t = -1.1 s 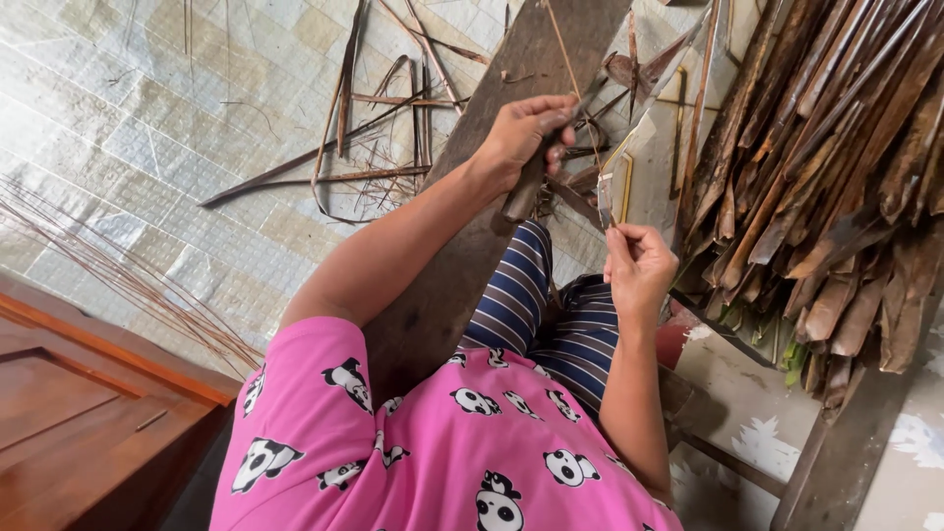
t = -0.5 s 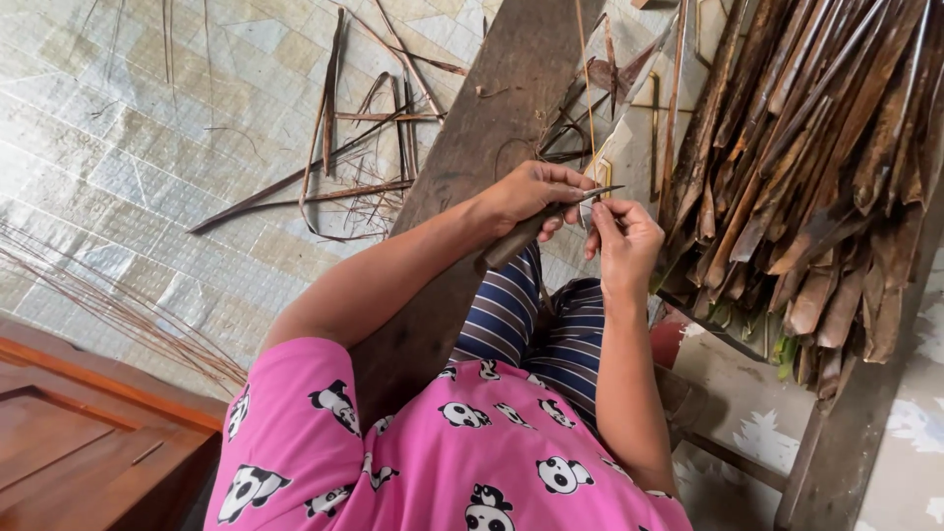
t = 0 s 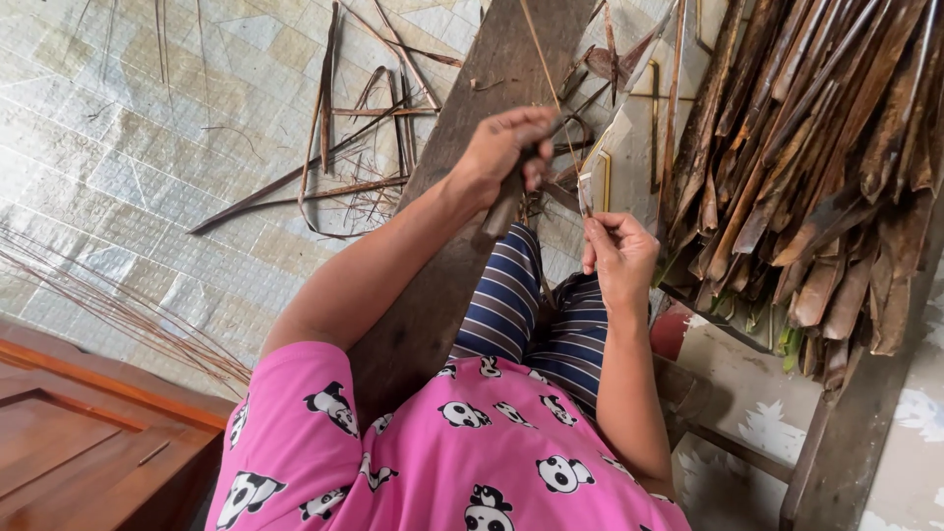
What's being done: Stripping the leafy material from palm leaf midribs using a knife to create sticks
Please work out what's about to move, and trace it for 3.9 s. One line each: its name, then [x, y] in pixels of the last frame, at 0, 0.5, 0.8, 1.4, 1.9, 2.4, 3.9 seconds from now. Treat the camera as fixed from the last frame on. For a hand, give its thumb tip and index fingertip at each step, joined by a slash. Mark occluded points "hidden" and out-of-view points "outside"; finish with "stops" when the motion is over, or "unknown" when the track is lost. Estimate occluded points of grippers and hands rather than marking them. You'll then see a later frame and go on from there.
wooden-handled knife: [525, 168] [533, 210] [528, 175] [541, 208] [549, 220] [549, 216] [523, 169]
thin palm leaf midrib: [566, 133] [584, 146] [576, 144] [581, 144] [585, 135] [594, 135] [571, 145]
left hand: [543, 126]/[551, 112] [574, 186]/[583, 178] [557, 140]/[564, 135] [579, 181]/[587, 178] [585, 197]/[589, 192] [586, 197]/[590, 191] [544, 122]/[551, 107]
right hand: [587, 220]/[589, 220] [592, 202]/[587, 203] [587, 220]/[583, 219] [594, 218]/[588, 215] [595, 214]/[590, 214] [599, 208]/[595, 208] [590, 251]/[586, 249]

